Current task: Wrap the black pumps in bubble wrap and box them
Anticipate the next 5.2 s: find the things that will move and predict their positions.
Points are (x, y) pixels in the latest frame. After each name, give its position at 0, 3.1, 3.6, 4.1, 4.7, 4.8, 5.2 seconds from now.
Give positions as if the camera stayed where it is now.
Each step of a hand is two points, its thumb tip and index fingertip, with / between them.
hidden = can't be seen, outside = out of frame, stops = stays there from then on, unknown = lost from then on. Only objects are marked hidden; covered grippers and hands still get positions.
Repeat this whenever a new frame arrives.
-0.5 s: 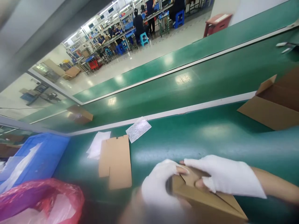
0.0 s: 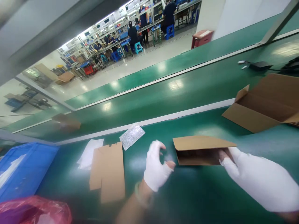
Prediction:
brown cardboard box: (202, 151) (216, 116) stops
brown cardboard box: hidden (176, 189) (180, 200) (152, 138) (139, 139) stops
black pump with cable: (294, 63) (294, 63) (294, 63) (294, 63) (170, 99) (170, 99) (179, 95)
left hand: (174, 155)/(167, 149) outside/(169, 190) outside/(174, 183) (135, 142)/(138, 139) (126, 154)/(133, 163) (131, 158)/(136, 169) (175, 169)/(177, 170)
right hand: (222, 154)/(220, 154) (181, 173)/(169, 163) (178, 189)/(176, 190) (169, 140)/(167, 134) (163, 103)/(175, 96) (163, 99)/(177, 91) (171, 102)/(182, 87)

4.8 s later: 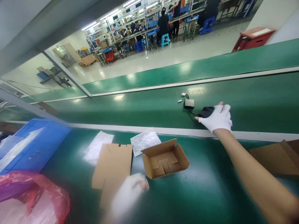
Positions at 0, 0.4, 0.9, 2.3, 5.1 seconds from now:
black pump with cable: (208, 113) (229, 114) hidden (187, 223) outside
bubble wrap bag: (144, 141) (144, 141) (144, 141) (144, 141) (130, 189)
left hand: (146, 179)/(148, 191) outside outside/(232, 208) (199, 216)/(189, 183) (141, 202)/(142, 203)
right hand: (199, 111)/(220, 105) (211, 120)/(236, 104) outside (202, 182)/(187, 176) (172, 214)/(171, 191)

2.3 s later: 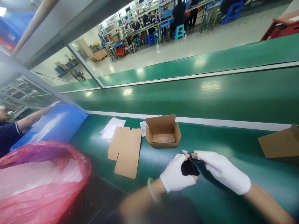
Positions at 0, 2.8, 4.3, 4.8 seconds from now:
black pump with cable: (190, 168) (171, 176) (224, 208) (240, 218)
bubble wrap bag: (144, 126) (141, 159) (167, 158) (172, 162)
left hand: (200, 181)/(194, 159) (149, 172)/(150, 172) (185, 187)/(184, 187) (199, 199)/(203, 199)
right hand: (205, 160)/(192, 154) (176, 180)/(176, 168) (194, 183)/(183, 175) (197, 186)/(189, 178)

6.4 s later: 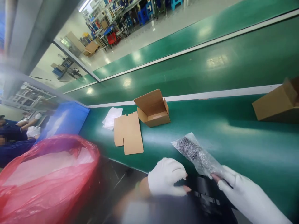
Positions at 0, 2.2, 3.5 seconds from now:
black pump with cable: (206, 194) (201, 197) (147, 105)
bubble wrap bag: hidden (203, 182) (148, 103)
left hand: (191, 188)/(188, 179) (198, 220)/(196, 179) (151, 112)/(136, 99)

